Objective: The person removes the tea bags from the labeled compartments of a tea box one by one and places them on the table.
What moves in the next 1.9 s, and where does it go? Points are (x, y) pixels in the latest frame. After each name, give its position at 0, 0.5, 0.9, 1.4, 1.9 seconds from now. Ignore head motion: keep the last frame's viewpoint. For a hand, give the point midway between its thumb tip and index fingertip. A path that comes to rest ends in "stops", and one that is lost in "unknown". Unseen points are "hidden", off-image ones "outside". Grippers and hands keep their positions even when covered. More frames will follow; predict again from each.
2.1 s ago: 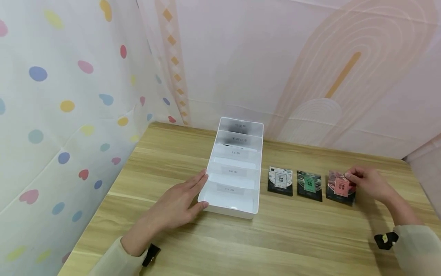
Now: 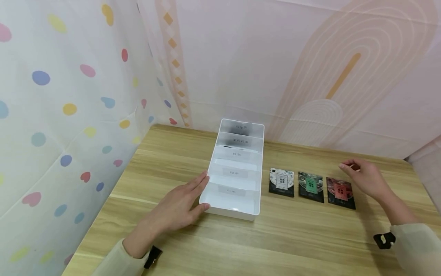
right hand: (327, 164) (319, 160) (305, 158) (283, 157) unknown

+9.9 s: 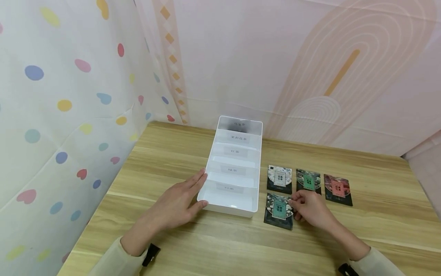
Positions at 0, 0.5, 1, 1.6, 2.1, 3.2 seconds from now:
right hand: (278, 202) (278, 201) (278, 202) (283, 189) (284, 165) unknown

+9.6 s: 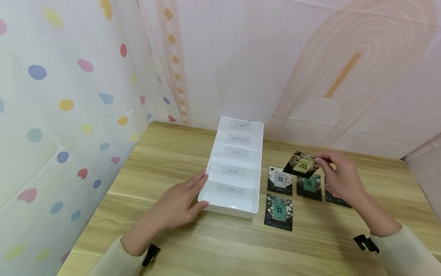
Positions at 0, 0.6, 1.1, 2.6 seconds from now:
yellow and black tea bag: (302, 165) (312, 182) (318, 196) hidden
right hand: (303, 160) (315, 173) (318, 187) unknown

